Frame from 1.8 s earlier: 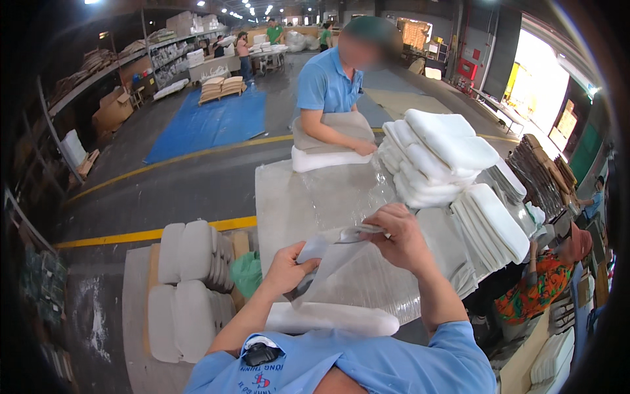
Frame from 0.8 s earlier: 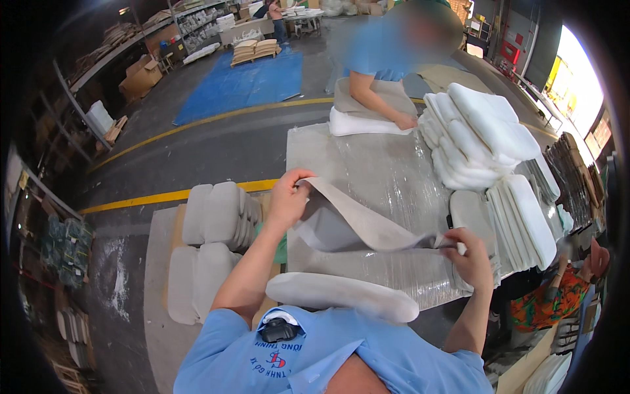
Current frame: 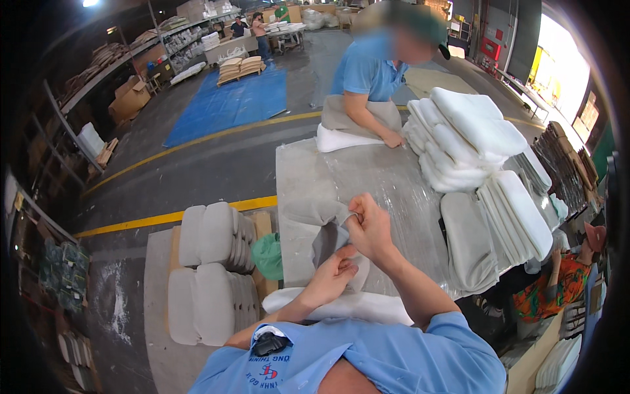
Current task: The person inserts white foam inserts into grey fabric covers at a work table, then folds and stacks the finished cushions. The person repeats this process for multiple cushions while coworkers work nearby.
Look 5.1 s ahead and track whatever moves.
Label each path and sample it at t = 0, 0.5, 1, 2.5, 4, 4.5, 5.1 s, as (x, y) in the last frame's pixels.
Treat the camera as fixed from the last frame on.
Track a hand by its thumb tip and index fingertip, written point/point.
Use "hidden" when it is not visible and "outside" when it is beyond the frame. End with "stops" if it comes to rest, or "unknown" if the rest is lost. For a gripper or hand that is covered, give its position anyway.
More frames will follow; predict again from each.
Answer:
grey fabric cushion cover: (333, 234) (346, 211) (338, 215) (343, 225) (334, 248) (355, 239) (395, 259)
left hand: (354, 266)/(353, 247) (334, 207)/(344, 193) (331, 218)/(330, 206) (327, 237)/(336, 220) (313, 237)/(335, 223) (307, 242)/(328, 230) (330, 276)/(342, 265)
right hand: (354, 216)/(355, 208) (351, 265)/(361, 246) (386, 330)/(381, 302) (395, 224)/(389, 204) (362, 209)/(358, 212) (399, 212)/(392, 205) (455, 256)/(458, 243)

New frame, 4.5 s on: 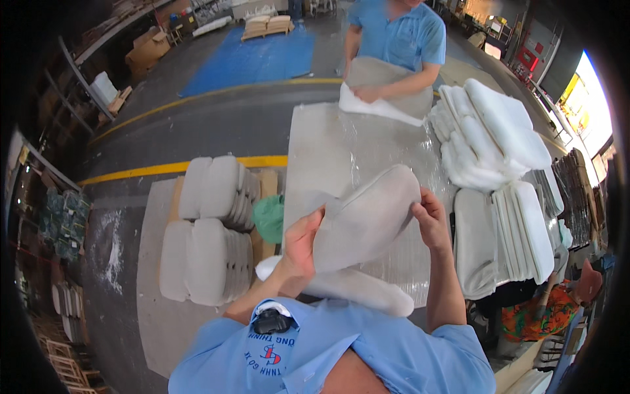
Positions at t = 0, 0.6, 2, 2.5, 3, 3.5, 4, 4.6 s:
grey fabric cushion cover: (364, 219) (404, 251) (353, 270) (353, 264) (309, 265) (323, 261) (326, 288) (329, 262)
white foam insert: (340, 286) (340, 286) (340, 286) (340, 286) (345, 283) (348, 281) (352, 279) (416, 283)
left hand: (311, 214)/(336, 204) (330, 254)/(345, 244) (288, 273)/(291, 265) (291, 278)/(305, 269) (259, 270)/(269, 273) (276, 263)/(277, 262) (278, 276)/(278, 264) (285, 271)/(289, 260)
right hand: (415, 199)/(409, 189) (468, 262)/(474, 249) (306, 280)/(307, 277) (294, 260)/(299, 267) (258, 263)/(262, 265) (277, 242)/(280, 241) (401, 323)/(392, 282) (408, 284)/(412, 280)

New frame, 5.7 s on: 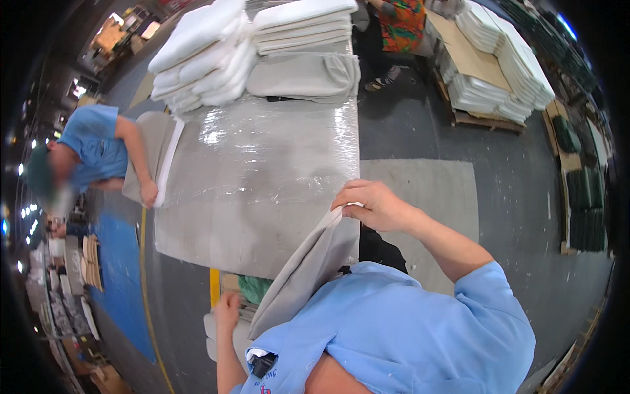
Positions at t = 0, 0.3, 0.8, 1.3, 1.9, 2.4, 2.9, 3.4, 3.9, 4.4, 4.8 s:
grey fabric cushion cover: (305, 271) (322, 257) (330, 261) (320, 267) (319, 268) (312, 272) (313, 269) (312, 269) (314, 270) (321, 267) (322, 263)
left hand: (240, 296)/(237, 293) (326, 248)/(321, 230) (332, 270)/(327, 262) (330, 237)/(335, 231) (334, 237)/(340, 227) (346, 228)/(336, 239) (353, 246)/(353, 246) (359, 240)/(355, 246) (355, 243)/(349, 242) (348, 234)/(343, 230) (361, 228)/(363, 224)
right hand: (345, 212)/(338, 207) (363, 203)/(355, 196) (350, 229)/(324, 240) (366, 237)/(350, 237) (356, 235)/(361, 223) (352, 239)/(355, 218) (360, 248)/(358, 242) (361, 242)/(359, 240) (361, 251)/(345, 253) (374, 247)/(355, 242) (365, 248)/(352, 245)

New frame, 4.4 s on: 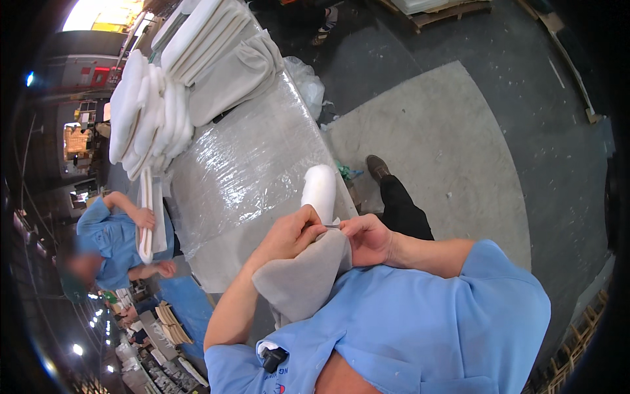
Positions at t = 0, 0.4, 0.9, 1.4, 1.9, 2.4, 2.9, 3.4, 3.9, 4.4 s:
grey fabric cushion cover: (302, 276) (298, 273) (292, 275) (288, 275) (289, 271) (295, 272) (293, 270) (287, 258) (295, 224) (296, 210)
white foam insert: (319, 194) (319, 194) (319, 194) (319, 194) (319, 194) (319, 194) (319, 194) (318, 183) (326, 174) (329, 179)
left hand: (320, 228)/(314, 225) (322, 221)/(327, 213) (316, 229)/(315, 234) (310, 226)/(310, 229) (314, 230)/(305, 234) (314, 227)/(307, 224) (317, 236)/(304, 231) (314, 211)/(301, 204) (318, 181)/(312, 182) (317, 167)/(315, 182)
right hand: (350, 231)/(325, 236) (340, 237)/(326, 239) (330, 227)/(327, 213) (325, 234)/(326, 234) (327, 233)/(332, 231) (324, 232)/(322, 235) (324, 237)/(329, 231) (317, 214)/(320, 205) (321, 180)/(322, 181) (323, 168)/(326, 181)

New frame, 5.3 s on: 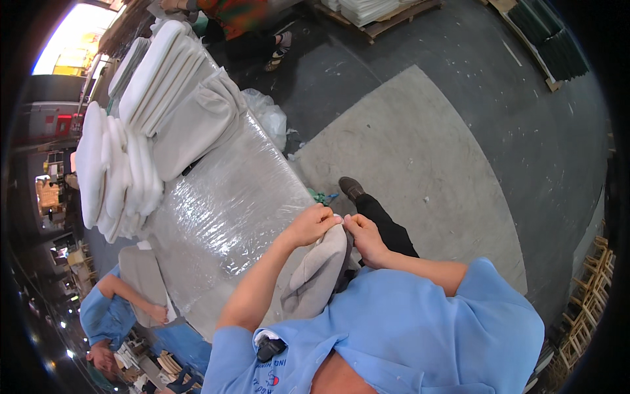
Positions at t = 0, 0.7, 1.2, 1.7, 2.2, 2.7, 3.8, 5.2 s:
grey fabric cushion cover: (317, 273) (332, 257) (338, 253) (339, 260) (337, 255) (334, 259) (319, 304) (323, 267)
white foam insert: (338, 218) hidden hidden (338, 216) (340, 214) (340, 216) hidden (309, 205)
left hand: (339, 222)/(329, 226) (348, 207)/(347, 212) (342, 208)/(340, 214) (319, 257)/(317, 260) (309, 246)/(309, 255) (307, 267)/(305, 272) (331, 315)/(325, 308) (303, 250)/(299, 249)
right hand: (345, 218)/(343, 229) (339, 205)/(339, 220) (338, 201)/(335, 214) (336, 200)/(333, 212) (336, 200)/(331, 211) (341, 206)/(336, 213) (343, 278)/(308, 285) (348, 282)/(340, 273)

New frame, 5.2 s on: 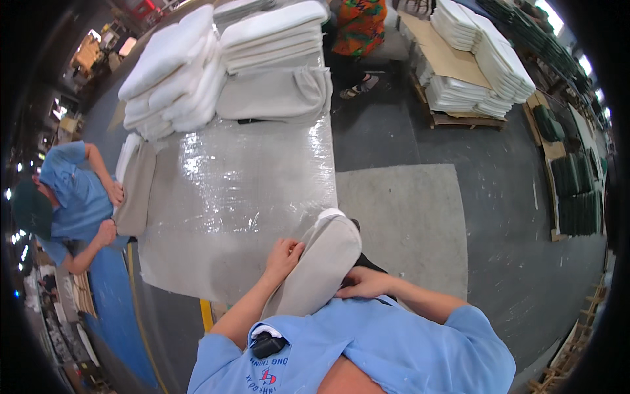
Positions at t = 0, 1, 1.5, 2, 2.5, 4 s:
white foam insert: (329, 214) (318, 228) (314, 226) (326, 220) (338, 213) (338, 227)
left hand: (303, 245)/(298, 243) (317, 241)/(312, 243) (321, 234)/(320, 236) (318, 236)/(318, 235) (317, 236)/(315, 241) (324, 229)/(323, 231)
right hand: (336, 288)/(329, 279) (325, 226)/(320, 229) (321, 226)/(324, 224) (345, 215)/(340, 219) (355, 224)/(352, 226) (351, 231)/(336, 237)

